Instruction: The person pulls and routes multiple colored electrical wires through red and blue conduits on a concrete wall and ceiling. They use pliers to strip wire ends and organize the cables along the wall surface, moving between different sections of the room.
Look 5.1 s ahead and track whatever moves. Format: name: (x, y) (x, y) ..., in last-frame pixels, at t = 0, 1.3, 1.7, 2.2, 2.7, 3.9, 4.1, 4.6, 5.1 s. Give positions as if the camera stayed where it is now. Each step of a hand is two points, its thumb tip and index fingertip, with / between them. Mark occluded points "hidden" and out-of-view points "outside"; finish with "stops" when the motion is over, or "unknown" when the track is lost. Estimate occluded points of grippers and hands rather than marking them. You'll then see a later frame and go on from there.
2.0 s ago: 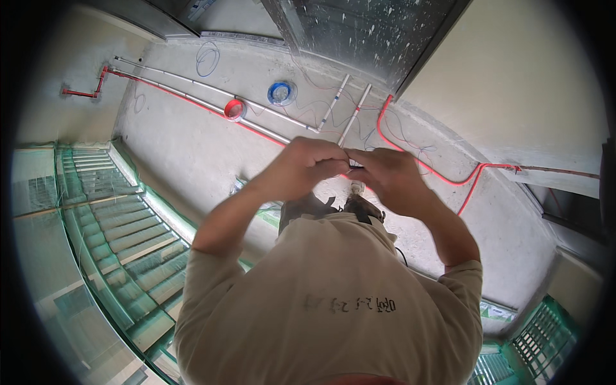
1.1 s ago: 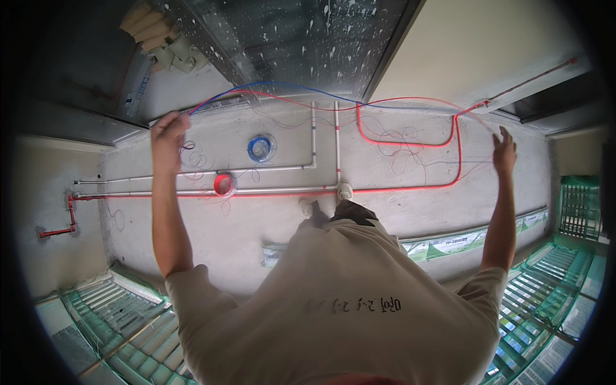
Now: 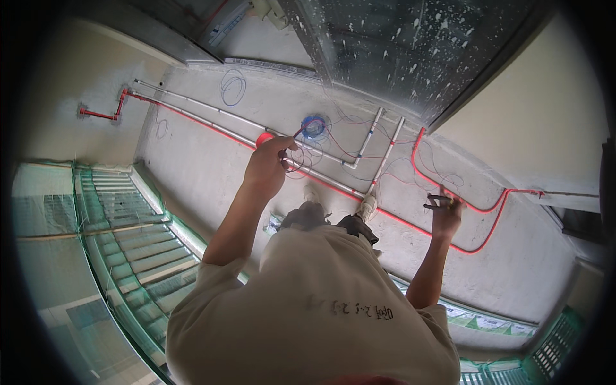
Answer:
red and blue wire strands: (296, 149) (245, 133) (240, 141) (254, 152) (234, 127) outside outside outside outside
black and yellow pliers: (438, 201) (244, 156) (267, 167) (305, 106) (250, 78) (268, 34) outside outside outside
left hand: (287, 144)/(291, 146) (231, 145)/(234, 144) (229, 160)/(236, 153) (224, 170)/(227, 172) (171, 97)/(168, 82) outside outside outside outside
right hand: (454, 199)/(445, 194) (261, 157)/(256, 146) (268, 174)/(268, 175) (295, 108)/(295, 104) (245, 93)/(250, 86) (251, 45)/(265, 41) outside outside outside

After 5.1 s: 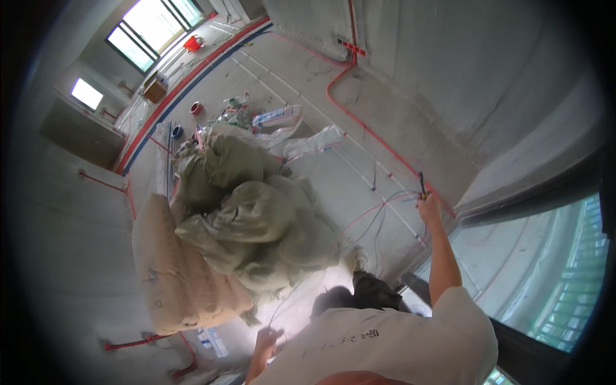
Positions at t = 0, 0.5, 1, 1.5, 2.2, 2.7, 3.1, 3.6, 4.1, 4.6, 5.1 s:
red and blue wire strands: (361, 226) (357, 129) (334, 57) (315, 26) (256, 8) (221, 21) (230, 50) (221, 53) (223, 37) (250, 40) (250, 25)
black and yellow pliers: (423, 188) (464, 127) (428, 79) (399, 48) (297, 22) (261, 12) (265, 13) hidden hidden hidden (197, 44)
left hand: (283, 330)/(278, 335) (288, 144)/(296, 141) (252, 40)/(261, 39) (285, 1)/(291, 2) (240, 16)/(244, 16) (228, 22)/(230, 22) (243, 48)/(245, 50) (228, 49)/(230, 51) (233, 26)/(234, 26) (243, 1)/(245, 1) (234, 20)/(235, 20)
right hand: (420, 197)/(420, 197) (457, 140)/(458, 139) (427, 88)/(427, 85) (400, 52)/(403, 53) (302, 21)/(301, 22) (261, 13)/(261, 14) (263, 13)/(264, 15) (243, 18)/(244, 21) (211, 37)/(212, 40) (204, 40)/(206, 42) (197, 42)/(200, 44)

